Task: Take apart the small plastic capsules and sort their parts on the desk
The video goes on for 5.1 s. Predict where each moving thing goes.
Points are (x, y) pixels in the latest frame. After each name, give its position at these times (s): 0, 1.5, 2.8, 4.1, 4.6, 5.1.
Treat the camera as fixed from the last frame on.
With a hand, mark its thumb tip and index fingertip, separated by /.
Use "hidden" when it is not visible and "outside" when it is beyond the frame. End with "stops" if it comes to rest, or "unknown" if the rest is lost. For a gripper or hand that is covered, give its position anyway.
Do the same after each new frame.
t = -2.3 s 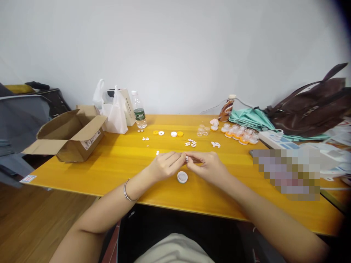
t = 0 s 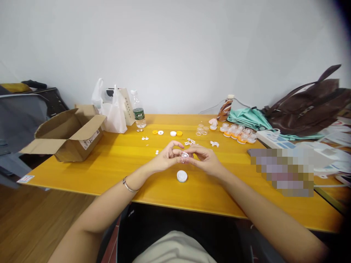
small white slotted plastic plate: (185, 155) (182, 157) (181, 153) (202, 136) (192, 140) (190, 140)
small white plastic gear housing: (184, 157) (181, 158) (179, 155) (173, 147) (175, 149) (176, 149)
left hand: (185, 158)/(183, 148) (184, 152)/(182, 155) (179, 150)/(180, 153) (173, 142)/(173, 145) (177, 146)/(177, 148) (178, 147)/(178, 149)
right hand: (186, 160)/(183, 155) (184, 156)/(182, 158) (183, 154)/(186, 156) (201, 136)/(204, 138) (192, 139)/(193, 140) (190, 139)/(191, 139)

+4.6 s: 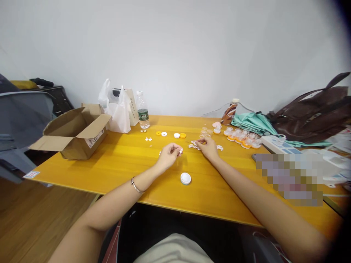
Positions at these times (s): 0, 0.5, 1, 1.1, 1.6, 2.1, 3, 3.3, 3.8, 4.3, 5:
small white plastic gear housing: (181, 151) (182, 151) (183, 154) (183, 154) (215, 132) (226, 149) stops
white round plastic cap: (186, 178) (186, 178) (186, 178) (186, 178) (186, 178) (186, 178) (186, 177) (188, 174) (187, 172) (175, 139) (178, 140)
left hand: (182, 148)/(181, 150) (183, 149)/(182, 151) (187, 154)/(187, 154) (187, 154)/(187, 154) (189, 155)/(189, 156) (188, 162)/(189, 164) (187, 186)/(186, 176) (189, 183)/(185, 175) (189, 179)/(186, 174) (176, 142)/(173, 143) (179, 149)/(177, 145)
right hand: (196, 142)/(198, 143) (194, 142)/(196, 142) (183, 160)/(182, 152) (184, 158)/(182, 153) (211, 136)/(212, 135) (225, 148)/(231, 152) (189, 185)/(188, 170) (187, 182)/(189, 173) stops

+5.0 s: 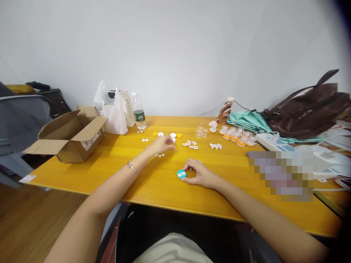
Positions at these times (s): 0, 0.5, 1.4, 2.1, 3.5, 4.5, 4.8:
left hand: (174, 149)/(172, 145) (181, 177)/(179, 172) (183, 174)/(179, 172) (180, 172)/(178, 172) (181, 178)/(181, 172) (185, 173)/(181, 172) (184, 171)/(181, 171)

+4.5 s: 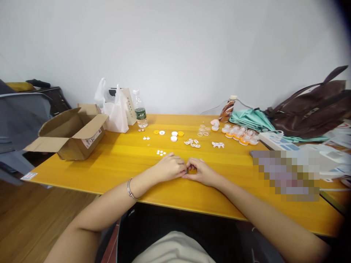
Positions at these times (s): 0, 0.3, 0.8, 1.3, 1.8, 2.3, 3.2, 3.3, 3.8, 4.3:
left hand: (187, 172)/(184, 170) (186, 170)/(184, 169) (184, 169)/(184, 170) (160, 145)/(159, 146) (162, 149)/(159, 151) (182, 171)/(182, 169) stops

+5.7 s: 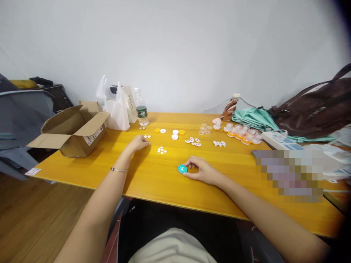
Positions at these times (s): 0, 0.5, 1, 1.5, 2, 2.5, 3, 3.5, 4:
teal plastic disc: (183, 169) (183, 169) (183, 169) (180, 160) (156, 128) stops
small white plastic spindle wheel: hidden hidden hidden (182, 170) (182, 170) (182, 170) (182, 169) (159, 134) (154, 136)
left hand: (150, 144)/(147, 146) (150, 143)/(148, 145) (182, 176)/(183, 167) (179, 165)/(180, 158) (159, 129)/(156, 128) (162, 130)/(159, 125) (183, 173)/(187, 169) (160, 135)/(161, 136) (154, 136)/(154, 136)
right hand: (185, 173)/(186, 169) (185, 174)/(186, 169) (185, 174)/(184, 168) (186, 178)/(184, 160) (185, 175)/(185, 161) (185, 174)/(185, 163) (183, 180)/(182, 157) stops

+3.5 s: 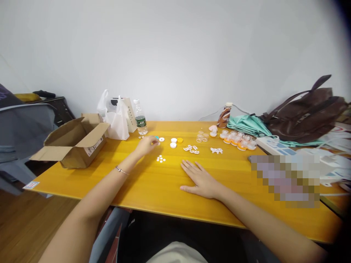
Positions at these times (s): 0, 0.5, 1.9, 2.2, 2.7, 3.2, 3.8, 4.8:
clear capsule with white base: (213, 133) (213, 133) (213, 132) (211, 131) (192, 167) (181, 170) (185, 173) (185, 170)
right hand: (183, 189)/(180, 165) (183, 189)/(180, 165) (213, 132)/(214, 127) (211, 133)/(209, 130) (197, 166)/(195, 158) (184, 177)/(179, 164) (181, 183)/(192, 180) (180, 177)/(193, 177)

